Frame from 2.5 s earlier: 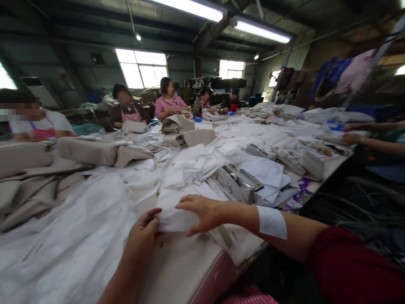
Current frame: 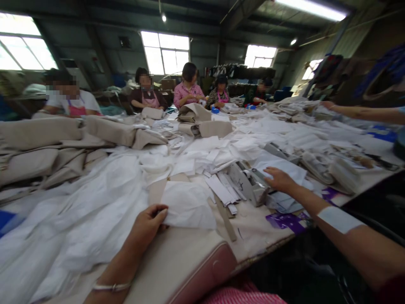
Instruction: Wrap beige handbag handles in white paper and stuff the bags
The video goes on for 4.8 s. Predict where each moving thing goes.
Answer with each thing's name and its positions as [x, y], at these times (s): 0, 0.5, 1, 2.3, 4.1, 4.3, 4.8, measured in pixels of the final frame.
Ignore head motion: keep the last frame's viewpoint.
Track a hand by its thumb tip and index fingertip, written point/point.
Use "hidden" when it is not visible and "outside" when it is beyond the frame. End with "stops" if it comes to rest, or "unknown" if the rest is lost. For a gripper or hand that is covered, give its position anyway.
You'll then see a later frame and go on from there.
beige flap backpack with gold clasp: [180, 249] [174, 263] [178, 264] [176, 261] [174, 210] [177, 223] [177, 261]
white tissue paper sheet: [188, 205] [179, 211] [172, 221] [181, 223] [181, 207] [182, 217] [182, 225]
left hand: [169, 212]/[168, 209] [156, 212]/[156, 203] [147, 213]/[146, 204] [184, 241]/[184, 207] [170, 228]/[180, 213] [174, 242]/[180, 213] [178, 248]/[181, 214]
right hand: [264, 177]/[260, 172] [208, 208]/[191, 188] [201, 226]/[198, 229] [200, 205]/[195, 193] [162, 189]/[163, 171] [157, 182]/[159, 168] [165, 192]/[167, 193]

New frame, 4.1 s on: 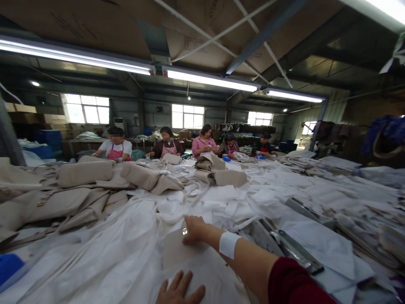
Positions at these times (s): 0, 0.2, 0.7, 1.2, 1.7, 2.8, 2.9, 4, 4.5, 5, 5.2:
beige flap backpack with gold clasp: [196, 283] outside outside outside outside outside outside outside outside outside outside
white tissue paper sheet: [206, 279] [208, 297] outside outside outside outside outside outside outside outside outside
right hand: [183, 247]/[185, 222] [181, 238]/[183, 219] [192, 252]/[192, 254] [200, 243]/[198, 239] [210, 245]/[211, 249] [203, 287]/[199, 274] [208, 289]/[209, 280] [186, 250]/[187, 250] [191, 281]/[197, 287] [192, 282]/[203, 293] [190, 299]/outside

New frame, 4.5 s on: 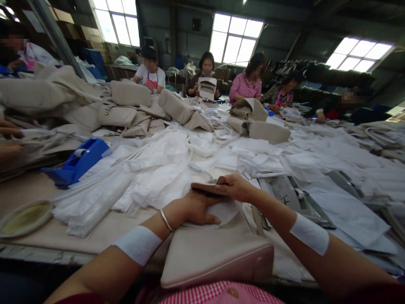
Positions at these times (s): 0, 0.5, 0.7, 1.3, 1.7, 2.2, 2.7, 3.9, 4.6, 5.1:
beige flap backpack with gold clasp: [216, 236] [223, 244] [220, 238] [216, 238] [215, 239] [216, 239] [218, 239] [234, 166] [306, 144] [365, 117]
white tissue paper sheet: [218, 209] [213, 210] [213, 210] [202, 221] [198, 228] [198, 228] [206, 221] [245, 151] [316, 132] hidden
left hand: [218, 224]/[224, 198] [233, 251]/[236, 231] [240, 270]/[247, 250] [194, 218]/[186, 212] [191, 221]/[188, 217] [192, 218]/[189, 213] [195, 199]/[189, 209] [227, 135]/[219, 134] [291, 115]/[275, 123] [266, 121]/[253, 128]
right hand: [216, 188]/[219, 193] [216, 189]/[222, 198] [213, 197]/[217, 204] unknown

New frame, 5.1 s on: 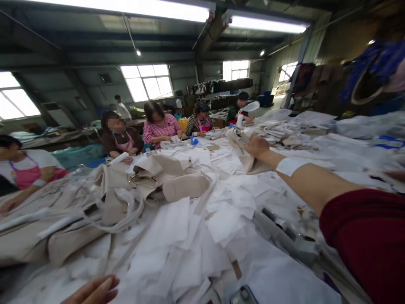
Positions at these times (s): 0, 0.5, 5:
beige flap backpack with gold clasp: [250, 152] [235, 167] [177, 193]
right hand: [245, 147]/[249, 139] [231, 173]/[231, 173] unknown

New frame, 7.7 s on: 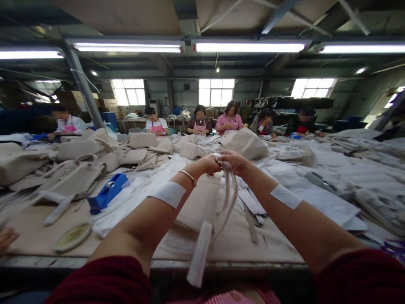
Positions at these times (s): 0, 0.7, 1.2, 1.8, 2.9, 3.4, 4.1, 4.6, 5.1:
beige backpack with gold zipper and straps: [206, 207] [211, 214] [222, 204] [218, 210] [229, 211] [230, 214] [220, 217] stops
right hand: [215, 160]/[216, 156] [231, 243]/[227, 216] [236, 204]/[235, 198] [242, 222]/[242, 220] [249, 199]/[246, 195] [249, 191]/[241, 186] [237, 208]/[238, 208] [267, 195]/[266, 201] [269, 181]/[268, 187]

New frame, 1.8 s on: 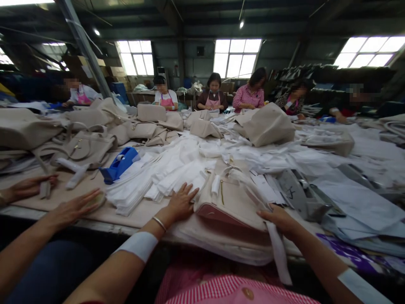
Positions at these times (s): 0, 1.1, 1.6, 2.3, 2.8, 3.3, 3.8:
beige backpack with gold zipper and straps: [231, 196] [246, 200] [250, 205] [241, 211] [240, 206] [233, 203] [235, 200]
left hand: [197, 206]/[199, 190] [245, 208]/[247, 201] [273, 179]/[277, 180] [294, 245]/[287, 219] [212, 172]/[210, 171] [185, 157]/[185, 163] [291, 192]/[288, 198]
right hand: [258, 212]/[257, 208] [274, 191]/[270, 186] [286, 185]/[270, 177] [274, 208]/[271, 207] [310, 193]/[304, 199] [311, 174]/[306, 181] [279, 130]/[277, 133]

